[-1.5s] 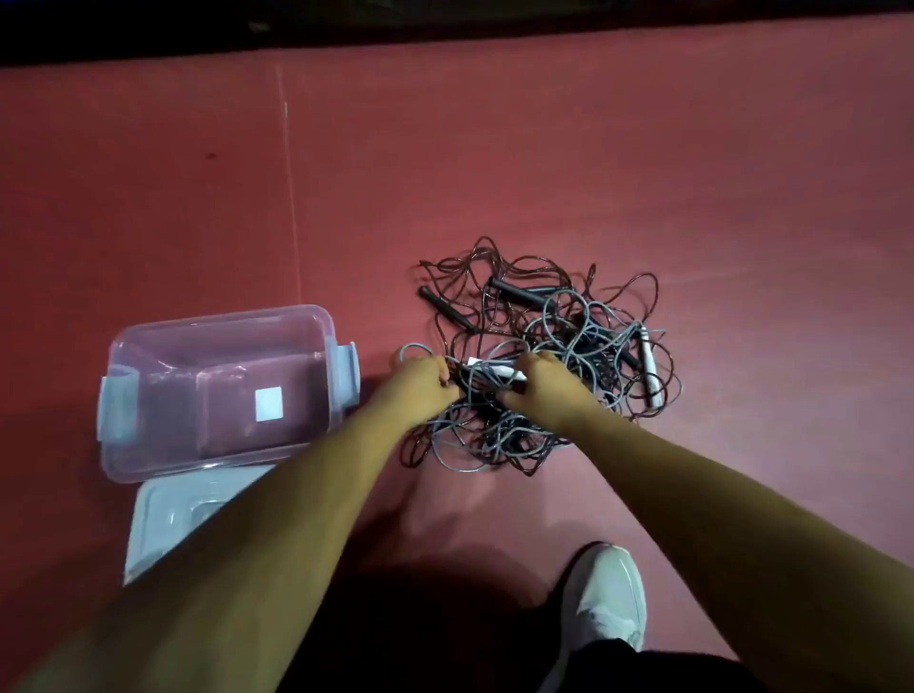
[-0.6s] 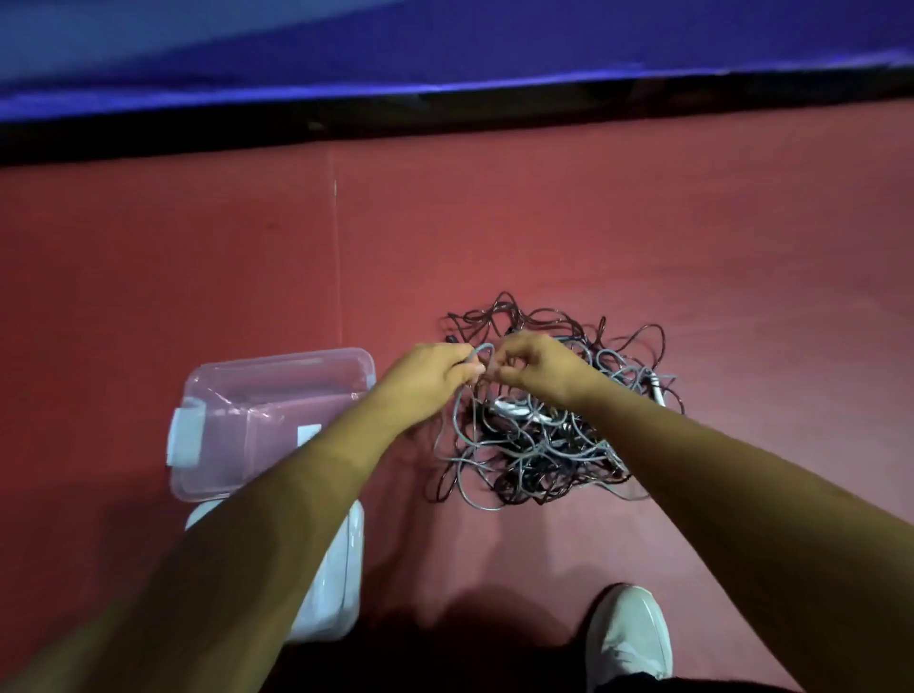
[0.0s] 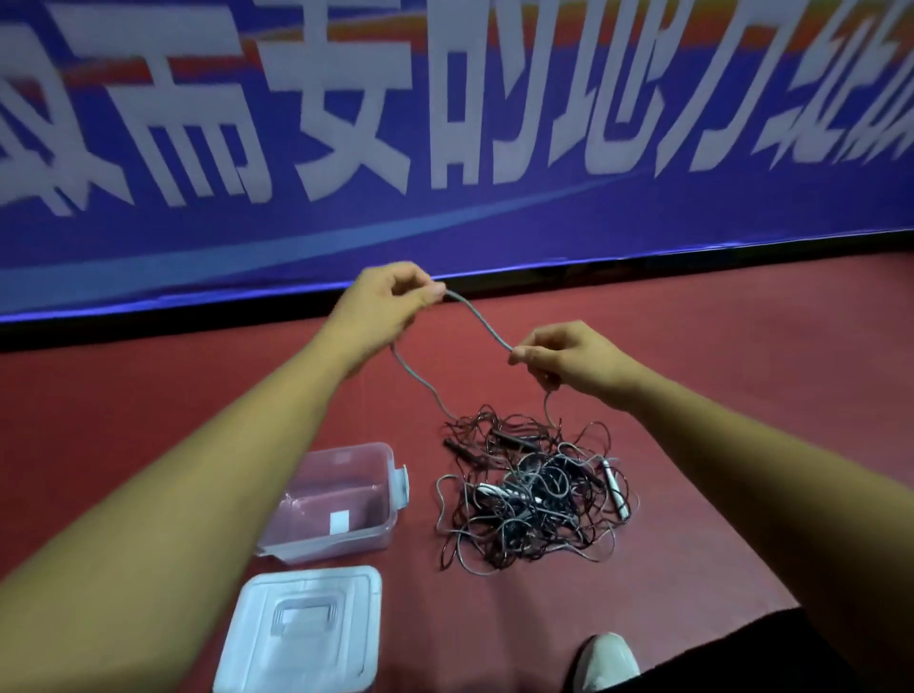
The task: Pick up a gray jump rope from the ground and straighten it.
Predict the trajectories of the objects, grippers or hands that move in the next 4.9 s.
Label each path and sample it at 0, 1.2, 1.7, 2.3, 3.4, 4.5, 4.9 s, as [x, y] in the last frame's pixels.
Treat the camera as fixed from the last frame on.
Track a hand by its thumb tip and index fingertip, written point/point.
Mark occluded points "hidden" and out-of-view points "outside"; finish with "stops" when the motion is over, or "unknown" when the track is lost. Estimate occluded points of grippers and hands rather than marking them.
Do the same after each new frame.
gray jump rope with black handles: [480, 320] [413, 387] [385, 445] [404, 425] [420, 487] [413, 469] [415, 421]
left hand: [442, 287]/[436, 302] [391, 346]/[387, 348] [395, 441]/[397, 450] [327, 448]/[330, 466] [391, 438]/[395, 467] [395, 439]/[398, 460] [374, 469]/[381, 482]
right hand: [514, 354]/[513, 365] [477, 352]/[509, 349] [421, 411]/[420, 422] [535, 362]/[531, 376] [431, 476]/[423, 414] [420, 467]/[417, 461] [490, 360]/[488, 379]

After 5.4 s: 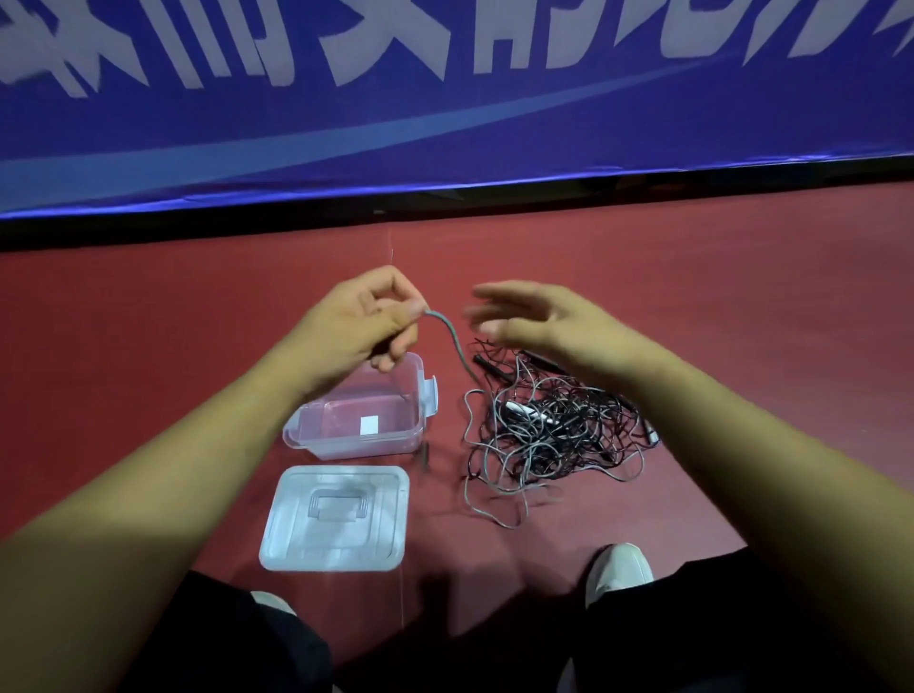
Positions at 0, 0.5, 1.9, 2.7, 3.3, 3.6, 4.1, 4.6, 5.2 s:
gray jump rope with black handles: [463, 360] [452, 331] [440, 404] [422, 308] [424, 310] [364, 279] [398, 314] [352, 304] [372, 280]
left hand: [429, 309]/[415, 313] [383, 368]/[378, 386] [435, 354]/[446, 376] [290, 237]/[289, 256] [411, 306]/[408, 320] [247, 249]/[244, 257] [388, 319]/[395, 333] [278, 288]/[284, 295] [326, 265]/[317, 279]
right hand: [485, 339]/[473, 301] [569, 263]/[556, 280] [461, 364]/[470, 379] [512, 377]/[522, 393] [449, 315]/[460, 338] [492, 324]/[508, 341] [399, 319]/[414, 338] [464, 310]/[472, 324] [444, 322]/[463, 337]

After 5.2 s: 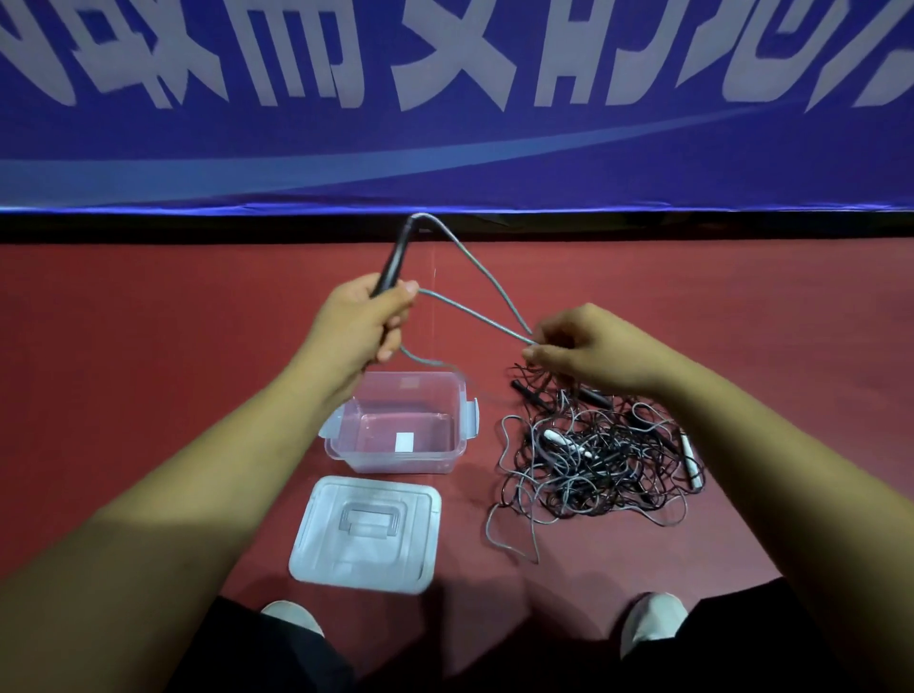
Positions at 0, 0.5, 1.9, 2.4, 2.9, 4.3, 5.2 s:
gray jump rope with black handles: [457, 306] [466, 360] [482, 330] [423, 285] [468, 312] [467, 362] [482, 323]
left hand: [413, 288]/[406, 302] [421, 313]/[431, 298] [468, 330]/[465, 337] [376, 296]/[383, 302] [456, 308]/[446, 317] [474, 329]/[487, 330] [475, 327]/[476, 333]
right hand: [523, 352]/[542, 370] [513, 351]/[526, 370] [515, 354]/[530, 368] [568, 340]/[576, 357] [508, 356]/[523, 374] [511, 357]/[521, 379] [529, 333]/[535, 351]

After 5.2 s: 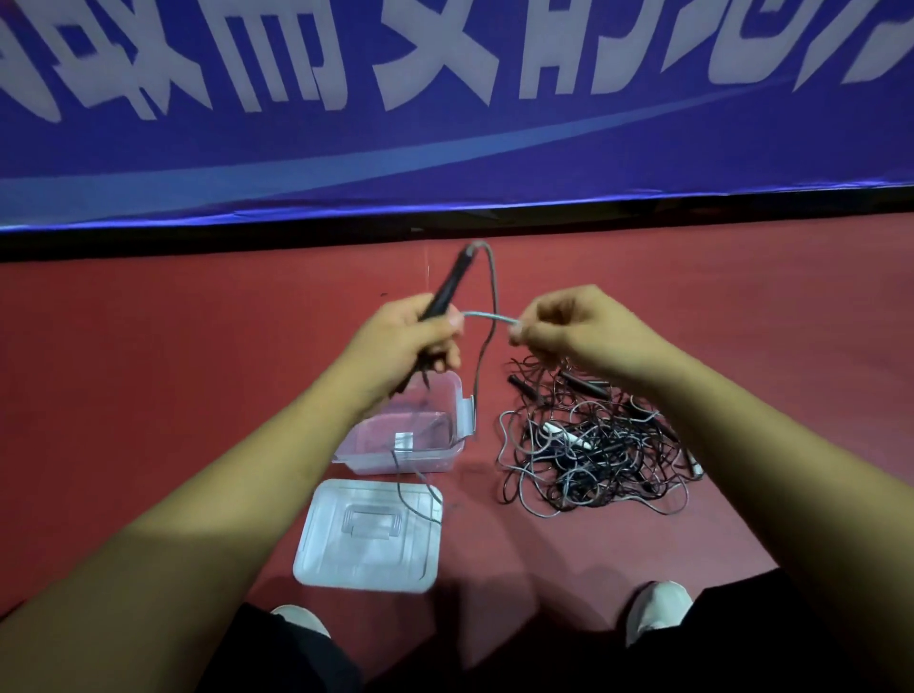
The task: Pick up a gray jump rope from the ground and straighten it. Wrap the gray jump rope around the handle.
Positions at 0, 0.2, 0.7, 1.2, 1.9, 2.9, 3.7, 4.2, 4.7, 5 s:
gray jump rope with black handles: [464, 321] [394, 347] [462, 353] [425, 315] [407, 359] [481, 399] [505, 367] [518, 363] [444, 294] [393, 293]
left hand: [457, 325]/[458, 331] [376, 267]/[380, 271] [476, 330]/[467, 348] [378, 302]/[381, 305] [381, 263]/[374, 273] [493, 383]/[508, 393] [521, 377]/[536, 380] [532, 389]/[530, 390] [468, 312]/[468, 313] [408, 280]/[411, 283]
right hand: [512, 329]/[519, 347] [548, 386]/[560, 400] [508, 339]/[524, 363] [535, 335]/[542, 355] [532, 415]/[547, 428] [536, 321]/[532, 332] [540, 283]/[575, 311] [557, 266]/[566, 302] [543, 312]/[534, 328] [513, 331]/[495, 353]

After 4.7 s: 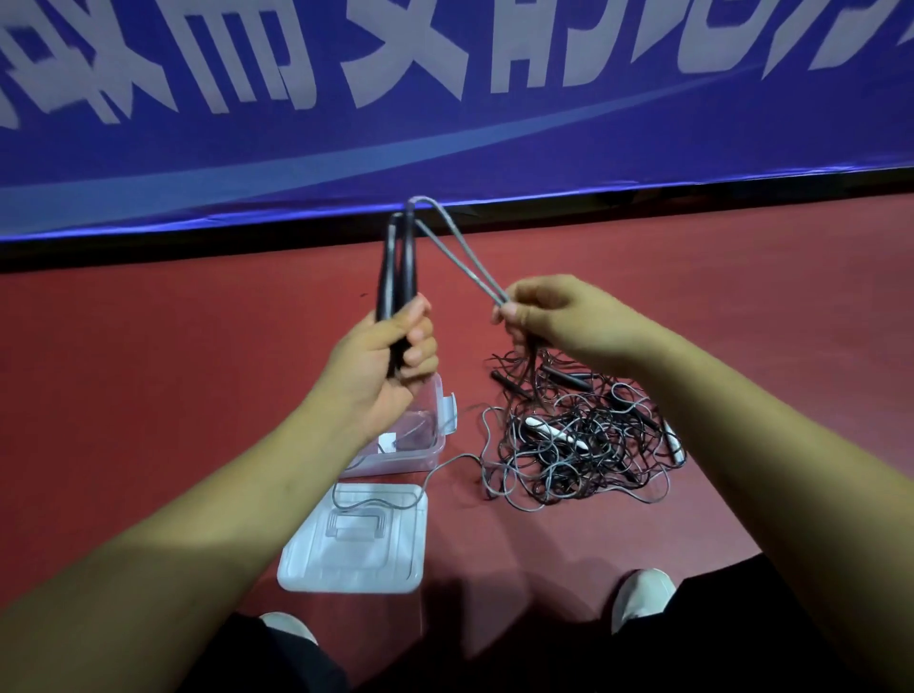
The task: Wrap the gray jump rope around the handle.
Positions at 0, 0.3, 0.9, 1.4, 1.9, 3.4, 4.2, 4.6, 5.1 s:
gray jump rope with black handles: [403, 293] [352, 294] [378, 299] [338, 288] [339, 303] [482, 305] [487, 368] [519, 409] [503, 343]
left hand: [426, 310]/[427, 312] [368, 280]/[372, 283] [392, 276]/[405, 269] [359, 263]/[354, 260] [357, 292]/[350, 282] [493, 331]/[480, 296] [486, 396]/[447, 375] [519, 432]/[482, 429] [517, 404]/[499, 387]
right hand: [506, 308]/[498, 324] [475, 328]/[459, 351] [429, 384]/[427, 401] [424, 419]/[434, 431] [499, 380]/[505, 385] [536, 345]/[537, 360] [531, 332]/[543, 342] [538, 305]/[538, 309] [552, 315]/[550, 320]

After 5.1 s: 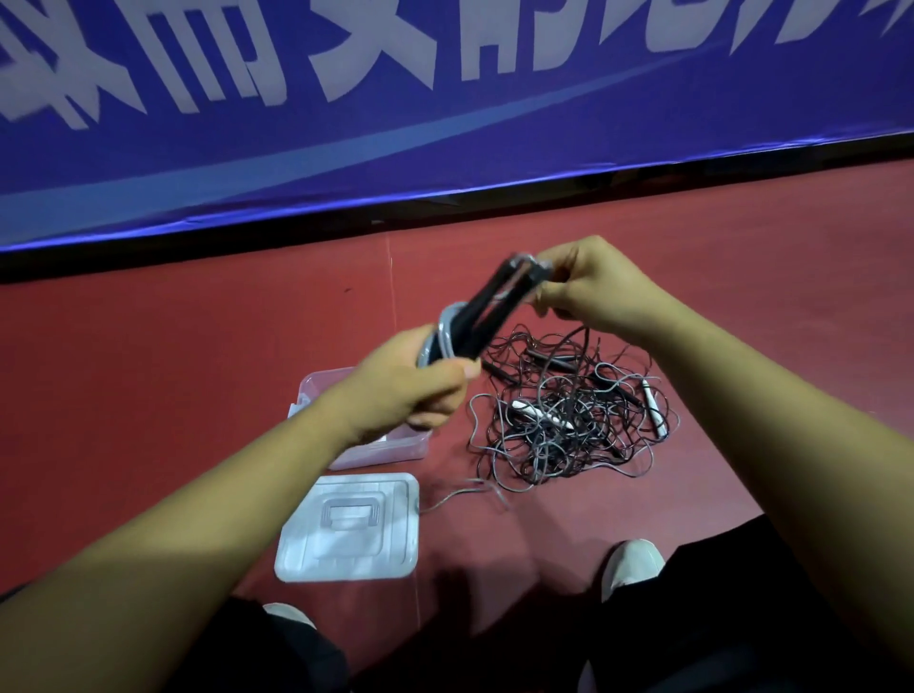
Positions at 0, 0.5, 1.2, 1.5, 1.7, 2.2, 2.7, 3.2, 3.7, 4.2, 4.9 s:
gray jump rope with black handles: [468, 321] [378, 262] [363, 277] [395, 313] [447, 333] [482, 372] [398, 293] [379, 285] [395, 287] [434, 335] [475, 377]
left hand: [479, 377]/[465, 364] [391, 282]/[373, 280] [369, 311]/[353, 294] [421, 339]/[382, 334] [454, 359]/[426, 362] [478, 410]/[464, 400] [404, 304]/[405, 286] [380, 292]/[371, 287] [405, 307]/[403, 289] [449, 363]/[411, 347] [482, 407]/[476, 384]
right hand: [517, 294]/[514, 298] [487, 311]/[482, 329] [490, 300]/[497, 323] [486, 328]/[494, 336] [512, 269]/[512, 279] [508, 291]/[511, 283] [480, 321]/[478, 327] [489, 305]/[495, 330] [497, 308]/[507, 320] [482, 335]/[493, 347] [483, 325]/[492, 321]

